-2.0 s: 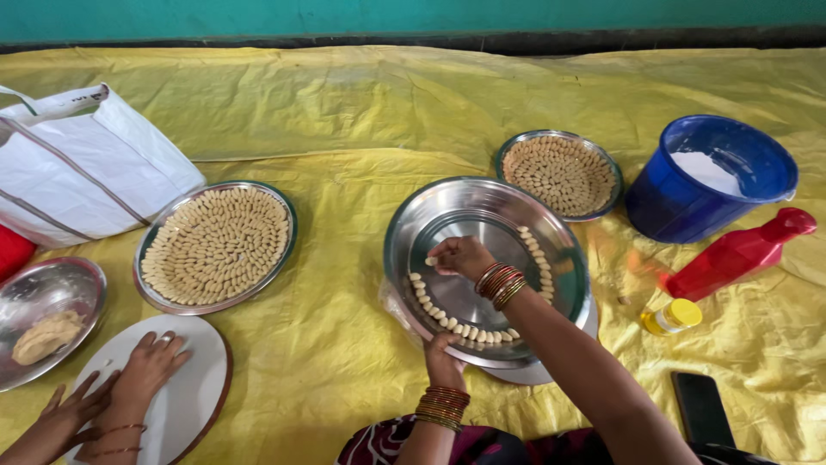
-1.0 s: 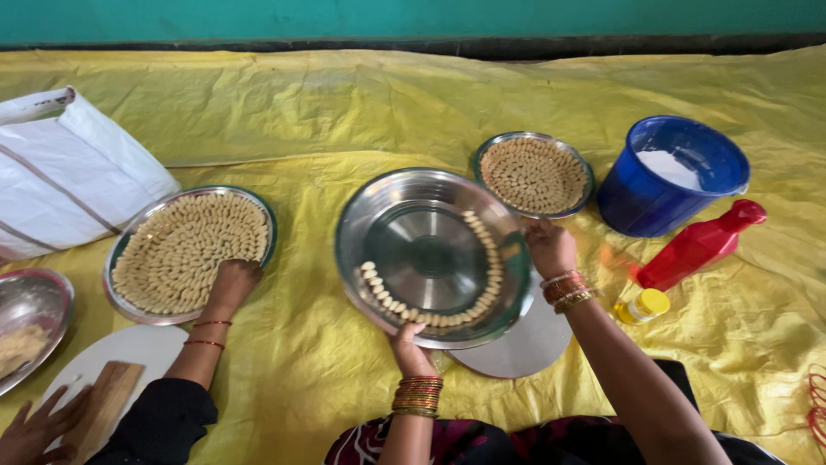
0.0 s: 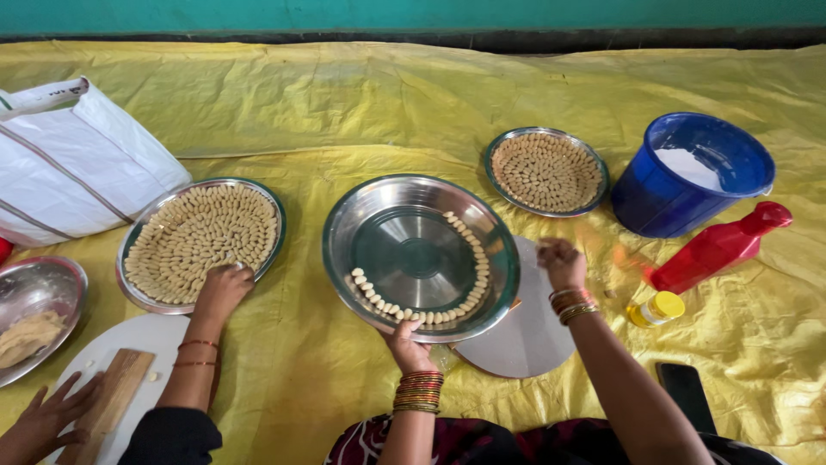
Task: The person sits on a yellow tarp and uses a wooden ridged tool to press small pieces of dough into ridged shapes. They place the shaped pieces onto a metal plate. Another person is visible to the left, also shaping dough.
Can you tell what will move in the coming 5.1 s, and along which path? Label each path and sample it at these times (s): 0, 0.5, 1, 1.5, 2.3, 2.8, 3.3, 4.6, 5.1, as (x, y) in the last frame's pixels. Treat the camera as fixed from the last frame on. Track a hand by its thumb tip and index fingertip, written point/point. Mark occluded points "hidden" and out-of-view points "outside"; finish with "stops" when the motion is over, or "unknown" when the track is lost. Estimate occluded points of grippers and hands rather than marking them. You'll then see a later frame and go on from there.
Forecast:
deep steel plate with a curved row of dough pieces: (421, 258) (477, 268) (490, 271) (453, 262) (390, 252) (461, 263) (503, 275) (466, 267) (502, 277)
small dough piece: hidden hidden hidden hidden hidden hidden hidden (421, 261) (441, 251)
left hand: (416, 324)/(381, 311) (451, 333)/(419, 308) (459, 336)/(430, 308) (435, 327)/(402, 307) (393, 316)/(369, 306) (441, 330)/(410, 307) (466, 334)/(444, 305) (442, 327)/(431, 308) (464, 335)/(444, 307)
right hand: (542, 246)/(540, 239) (429, 245)/(427, 245) (425, 249)/(423, 250) (524, 206)/(520, 200) (516, 259)/(514, 252) (477, 223)/(469, 221) (438, 244)/(435, 236) (492, 268)/(485, 264) (449, 253)/(445, 245)

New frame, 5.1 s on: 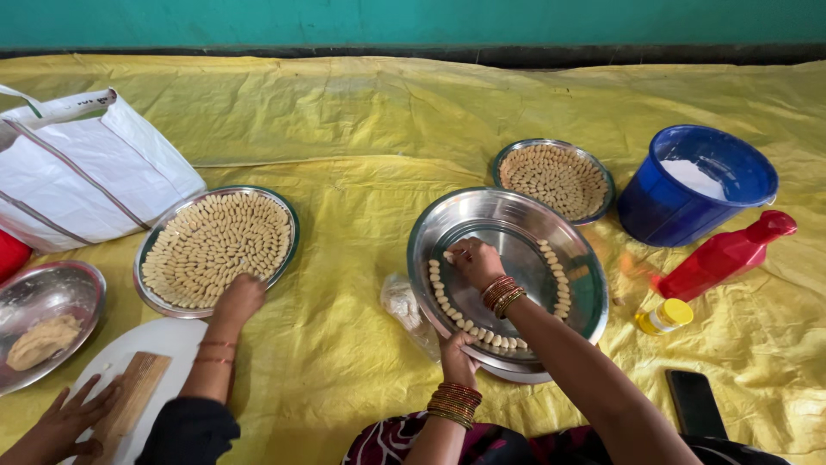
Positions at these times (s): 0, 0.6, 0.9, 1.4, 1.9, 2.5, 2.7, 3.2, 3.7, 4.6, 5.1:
deep steel plate with a curved row of dough pieces: (507, 280) (511, 282) (479, 269) (441, 255) (431, 206) stops
wooden ridged tool: (480, 318) (480, 318) (480, 318) (480, 318) (480, 318) (480, 318) (480, 318) (492, 324) (501, 319) (497, 303) (497, 303)
ball of dough: hidden hidden hidden hidden (468, 291) (468, 291) (465, 292) (505, 303) (550, 316) (534, 292) hidden
left hand: (471, 336)/(450, 310) (471, 337)/(452, 313) (454, 331)/(440, 309) (416, 308)/(409, 301) (418, 296)/(404, 291) (427, 297)/(413, 288) (457, 313)/(450, 301) (463, 338)/(462, 328) (481, 348)/(469, 326) (535, 396)/(505, 318) (522, 395)/(498, 316)
right hand: (456, 257)/(451, 250) (454, 251)/(449, 244) (546, 248)/(561, 228) (525, 264)/(522, 273) (478, 234)/(474, 239) (465, 265)/(467, 258) (462, 296)/(465, 284) (524, 294)/(524, 271) (533, 323)/(546, 303) (523, 288)/(529, 293) (517, 310)/(531, 298)

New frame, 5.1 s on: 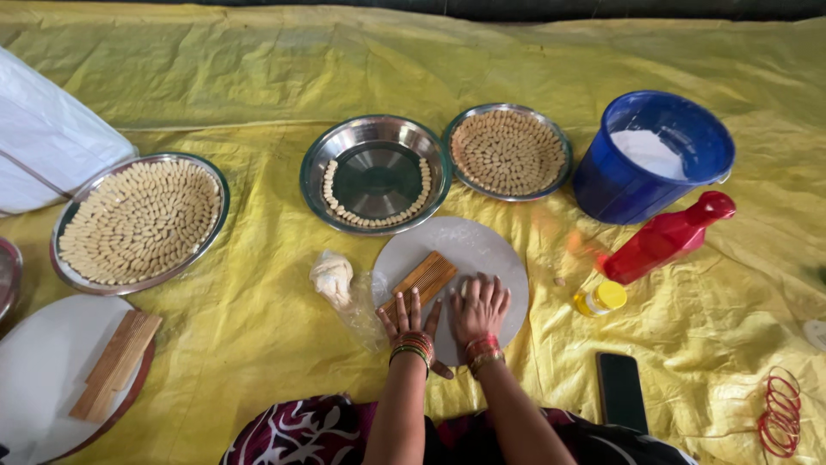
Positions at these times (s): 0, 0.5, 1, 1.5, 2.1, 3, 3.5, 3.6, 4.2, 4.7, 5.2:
ball of dough: hidden hidden hidden (475, 287) (468, 308) (425, 323) (431, 333) (431, 333) (431, 332) (431, 332) (402, 329)
left hand: (452, 380)/(436, 299) (458, 379)/(442, 296) (455, 377)/(440, 297) (462, 378)/(446, 295) (461, 380)/(445, 306) (421, 310)/(427, 298) (439, 305)/(449, 314) (437, 304)/(454, 311) (441, 309)/(440, 288) (436, 316)/(433, 294) (397, 308)/(399, 307)
right hand: (456, 293)/(471, 280) (475, 293)/(470, 287) (470, 312)/(471, 281) (476, 283)/(480, 276) (467, 319)/(465, 301) (433, 337)/(436, 307) (445, 329)/(437, 316) (446, 333)/(438, 318) (452, 317)/(442, 308) (466, 305)/(463, 294) (480, 300)/(473, 295)

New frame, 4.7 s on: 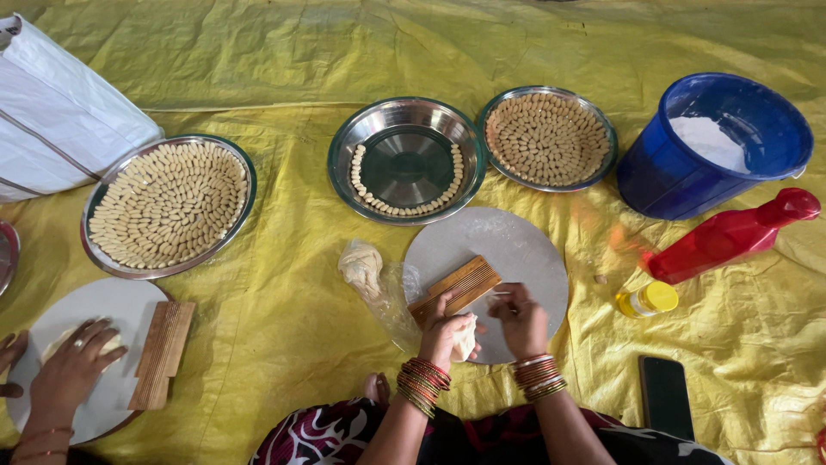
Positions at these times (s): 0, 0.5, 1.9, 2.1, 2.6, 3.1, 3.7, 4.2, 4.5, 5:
wooden ridged tool: (457, 289) (457, 289) (457, 289) (458, 290) (461, 292) (461, 310) (454, 310) stops
ball of dough: (463, 337) (431, 333) (432, 336) (430, 336) (426, 336) (435, 343) (429, 349) (427, 347) (428, 348) (419, 345)
small dough piece: hidden (504, 297) (507, 298) (518, 288) (509, 286) (488, 295) (466, 306) (473, 300) (478, 299) (481, 301)
left hand: (466, 318)/(463, 294) (425, 307)/(427, 307) (432, 296)/(427, 302) (440, 314)/(417, 305) (430, 304)/(423, 308) (447, 310)/(437, 320) (438, 313)/(431, 325) (435, 312)/(424, 325) (434, 313)/(425, 326) (427, 311)/(415, 325)
right hand: (497, 306)/(494, 294) (512, 300)/(504, 295) (508, 294)/(500, 294) (517, 289)/(505, 292) (509, 289)/(508, 275) (494, 296)/(487, 288) (470, 306)/(468, 300) (482, 300)/(479, 297) stops

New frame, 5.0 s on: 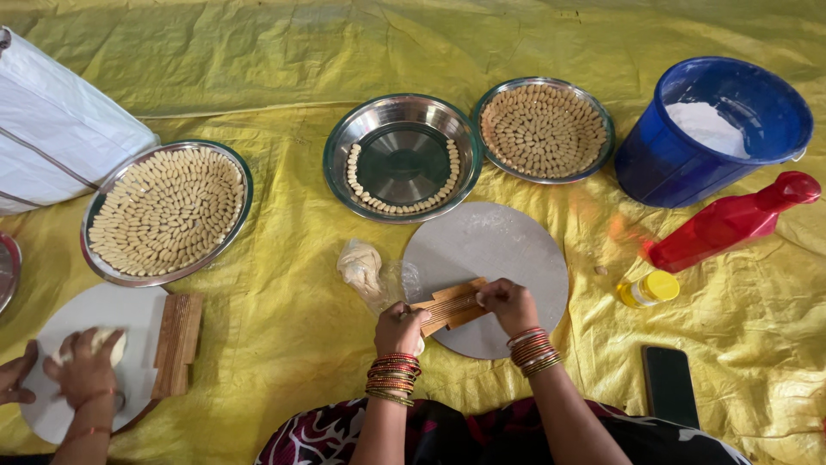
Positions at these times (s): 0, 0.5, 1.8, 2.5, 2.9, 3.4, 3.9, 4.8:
ball of dough: (418, 345) hidden (449, 332) (433, 331) (429, 332) (431, 335) (423, 333) hidden
small dough piece: (480, 298) (520, 278) stops
left hand: (425, 311)/(414, 325) (418, 295)/(401, 300) (463, 309)/(454, 286) (433, 306)/(433, 305) (424, 289)/(426, 308) (438, 295)/(432, 317) (422, 304)/(402, 284) (429, 322)/(396, 298)
right hand: (484, 296)/(482, 293) (532, 280)/(526, 267) (463, 306)/(457, 302) (506, 283)/(494, 278) (493, 285)/(488, 283) (493, 284)/(483, 284) (498, 284)/(491, 281) (504, 283)/(500, 284)

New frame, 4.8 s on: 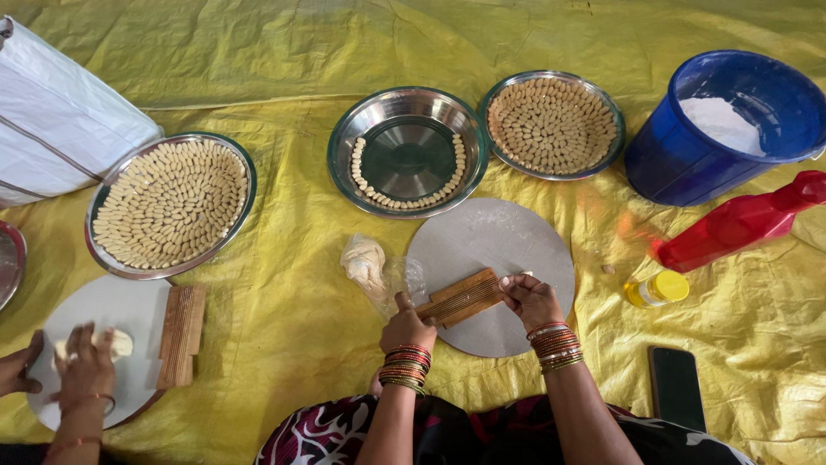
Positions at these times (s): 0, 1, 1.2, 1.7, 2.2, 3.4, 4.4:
small dough piece: (505, 282) (469, 302) (470, 300) (477, 295) (482, 293) (534, 279) (537, 287)
left hand: (432, 319)/(399, 295) (442, 316)/(417, 304) (441, 317)/(414, 302) (440, 317)/(408, 300) (441, 318)/(411, 300) (417, 291)/(412, 291) (454, 296)/(452, 291)
right hand: (508, 280)/(504, 281) (471, 302)/(471, 293) (476, 300)/(475, 293) (486, 295)/(483, 291) (494, 293)/(492, 293) (542, 270)/(540, 262) (456, 315)/(459, 304)

